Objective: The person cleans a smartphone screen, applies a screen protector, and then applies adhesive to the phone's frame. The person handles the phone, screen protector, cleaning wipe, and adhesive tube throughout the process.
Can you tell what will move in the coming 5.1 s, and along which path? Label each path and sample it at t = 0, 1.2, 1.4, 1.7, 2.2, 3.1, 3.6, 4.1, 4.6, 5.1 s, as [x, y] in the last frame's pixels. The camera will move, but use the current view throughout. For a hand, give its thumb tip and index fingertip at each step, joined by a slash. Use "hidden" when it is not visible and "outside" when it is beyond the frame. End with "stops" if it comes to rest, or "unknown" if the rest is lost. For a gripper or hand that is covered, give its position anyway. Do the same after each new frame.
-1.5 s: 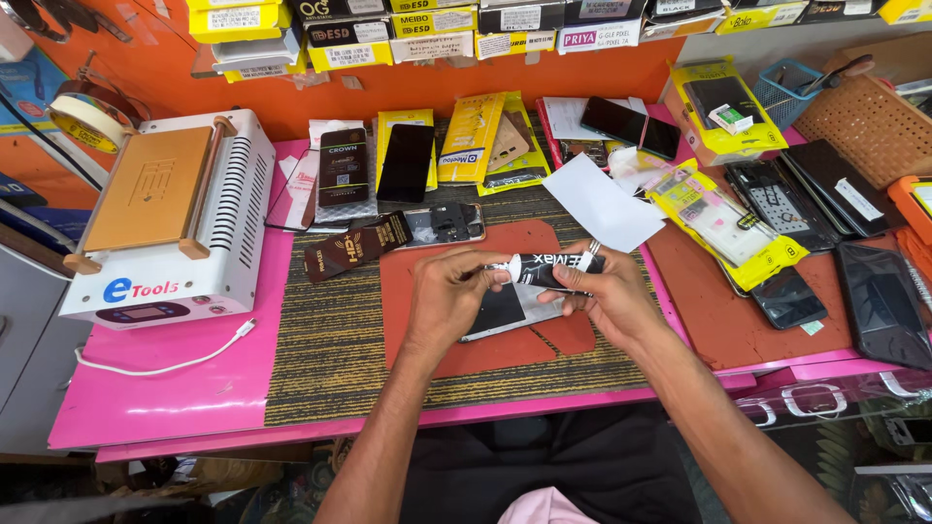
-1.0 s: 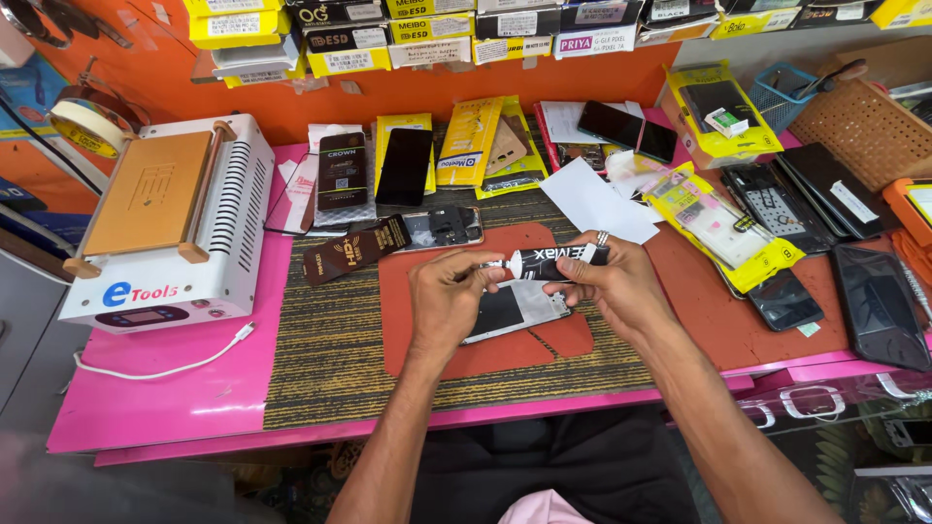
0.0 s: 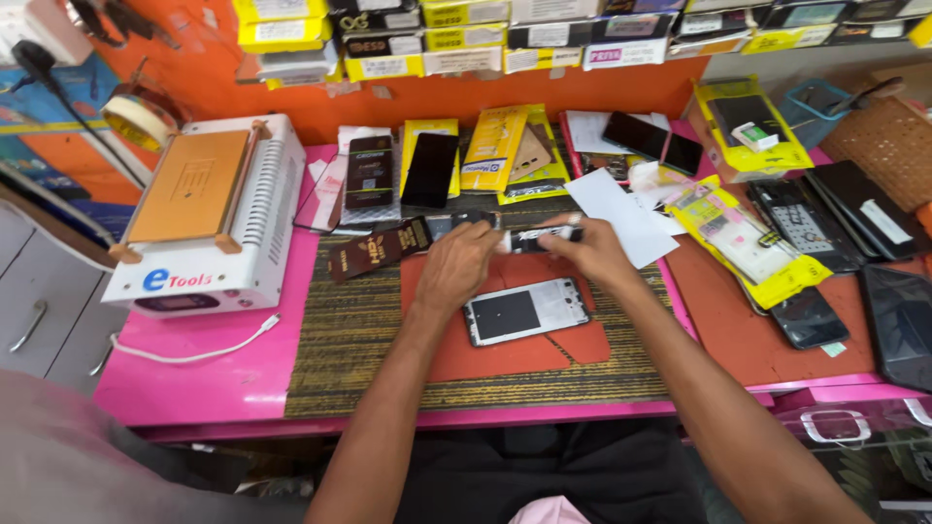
black E-Max glue tube: [540, 239] [544, 238] [543, 238] [541, 239] [576, 224] [581, 231] [573, 234] [591, 229] [631, 225] [592, 236]
small E-Max tube cap: [494, 243] [502, 244] [500, 246] [496, 246] [474, 247] stops
left hand: [492, 248]/[498, 238] [497, 248]/[503, 242] [499, 248]/[502, 244] [495, 247]/[496, 243] [478, 248]/[476, 241] [491, 259]/[486, 249] [492, 263]/[486, 248] [494, 264]/[485, 249] [483, 257]/[479, 247] [491, 256]/[490, 250]
right hand: [540, 241]/[537, 232] [550, 238]/[546, 233] [550, 235]/[547, 231] [548, 235]/[543, 233] [581, 221]/[578, 221] [585, 226]/[583, 226] [578, 230]/[577, 226] [597, 223]/[600, 216] [639, 225]/[639, 219] [598, 236]/[594, 234]

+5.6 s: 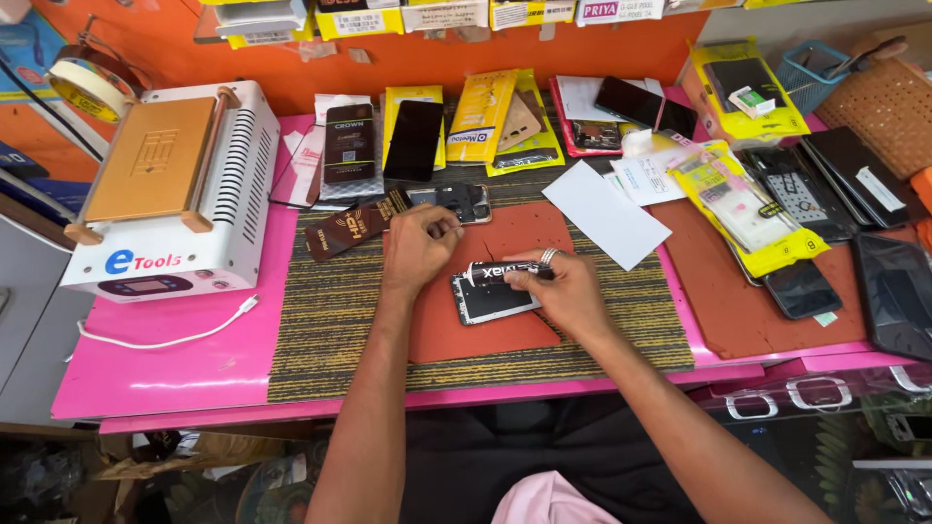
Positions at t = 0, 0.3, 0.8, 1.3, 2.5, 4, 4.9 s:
black E-Max glue tube: [505, 272] [499, 277] [496, 275] [496, 276] [495, 280] [495, 276] [523, 212]
right hand: [510, 275]/[509, 261] [497, 279]/[505, 269] [494, 277]/[504, 270] [493, 278]/[502, 269] [494, 279]/[504, 274] [495, 277]/[500, 272] [523, 214]/[523, 212]

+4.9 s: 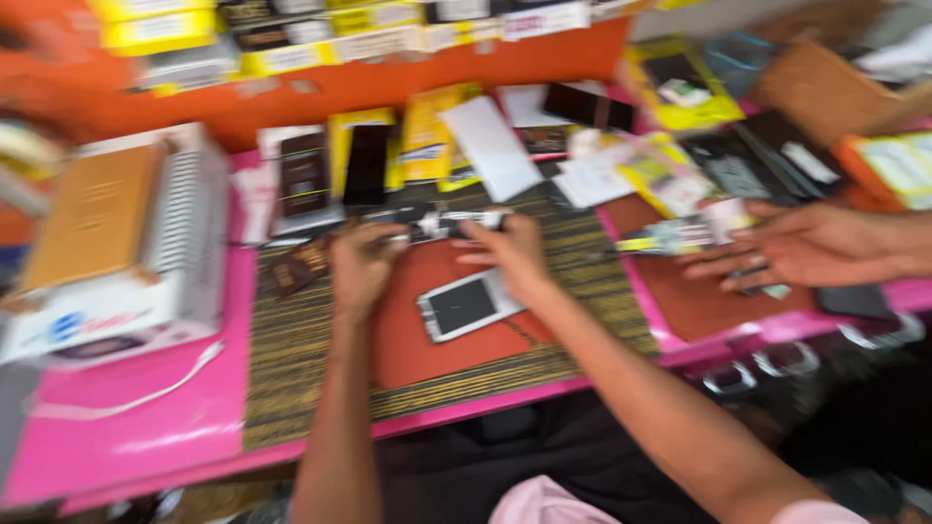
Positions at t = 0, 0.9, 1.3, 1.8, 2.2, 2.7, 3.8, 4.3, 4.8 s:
right hand: [468, 224]/[469, 222] [458, 224]/[456, 223] [459, 223]/[459, 222] [460, 223]/[459, 222] [459, 223]/[458, 222] [460, 223]/[459, 224] [461, 226]/[462, 221] [461, 230]/[458, 220] [454, 222]/[461, 203]

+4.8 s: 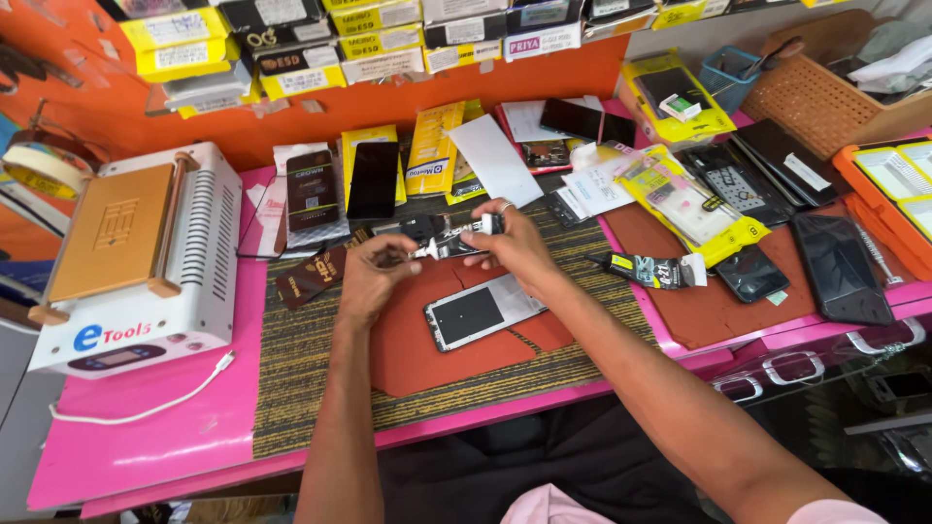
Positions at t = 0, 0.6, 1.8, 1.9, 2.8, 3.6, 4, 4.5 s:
black E-Max glue tube: [463, 237] [591, 204] [549, 232] stops
crumpled glue tube with yellow label: [657, 269] [657, 269] [445, 245] [445, 242] [457, 247] [584, 226] [575, 231] [516, 266]
black pointed glue cap: [596, 259] [596, 259] [401, 253] [403, 256] [391, 243] [476, 241] [494, 231] [494, 231]
left hand: [421, 270]/[416, 247] [399, 241]/[408, 250] [420, 262]/[414, 245] [421, 261]/[417, 248] [388, 233]/[386, 266] [474, 247]/[476, 240] [488, 248]/[471, 222] [469, 354]/[414, 282]
right hand: [466, 236]/[474, 218] [640, 239]/[640, 220] [463, 245]/[462, 227] [460, 239]/[462, 221] [458, 253]/[462, 242] [588, 229]/[593, 223] [582, 233]/[586, 228] [519, 273]/[523, 259]

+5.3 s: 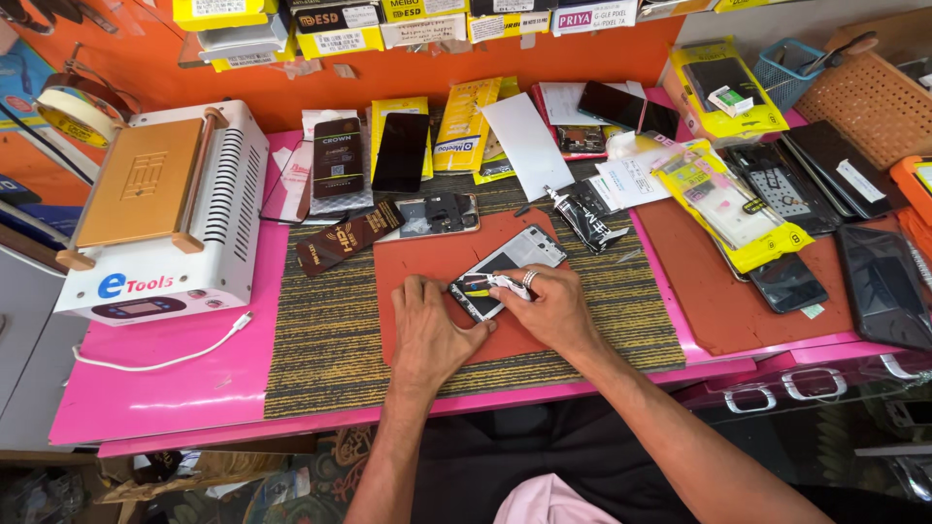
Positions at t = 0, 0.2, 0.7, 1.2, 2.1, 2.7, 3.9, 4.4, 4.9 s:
crumpled glue tube with yellow label: [491, 287] [488, 288] [485, 290] [492, 285] [529, 258] [557, 234] [520, 87] [500, 177] [503, 269]
left hand: [489, 327]/[444, 286] [489, 328]/[443, 287] [491, 330]/[444, 290] [491, 331]/[446, 290] [493, 330]/[446, 288] [488, 322]/[450, 277] [391, 181]/[387, 173] [423, 251]/[427, 232] [434, 252]/[434, 254]
right hand: [494, 292]/[498, 274] [491, 291]/[496, 275] [489, 294]/[496, 276] [492, 289]/[503, 274] [533, 261]/[541, 248] [560, 237]/[570, 227] [545, 82]/[526, 78] [496, 184]/[499, 170] [501, 267]/[510, 263]

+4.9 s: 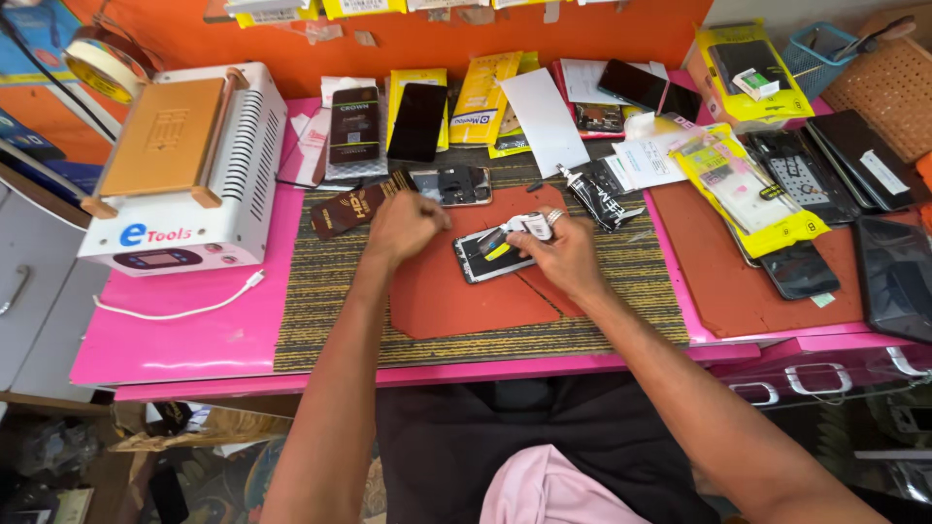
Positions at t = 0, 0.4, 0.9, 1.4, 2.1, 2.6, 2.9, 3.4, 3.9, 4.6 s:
crumpled glue tube with yellow label: [513, 237] [506, 242] [504, 244] [506, 248] [509, 249] [511, 248] [513, 248] [535, 223] [625, 171] [635, 183]
silver and black phone frame: [507, 247] [507, 247] [507, 247] [507, 247] [507, 247] [507, 247] [507, 247] [507, 247] [526, 245] [528, 208]
left hand: [445, 218]/[444, 221] [454, 205]/[445, 209] [454, 207]/[444, 211] [455, 208]/[445, 213] [452, 209]/[445, 214] [452, 208]/[444, 214] [451, 209]/[444, 215] [456, 207]/[445, 212] [488, 271]/[475, 227] [500, 197]/[498, 137]
right hand: [512, 236]/[520, 232] [503, 239]/[514, 240] [501, 243]/[511, 242] [503, 246]/[506, 235] [504, 248]/[507, 240] [506, 248]/[510, 238] [508, 246]/[514, 235] [535, 222]/[537, 216] [626, 179]/[645, 159] [625, 187]/[646, 169]

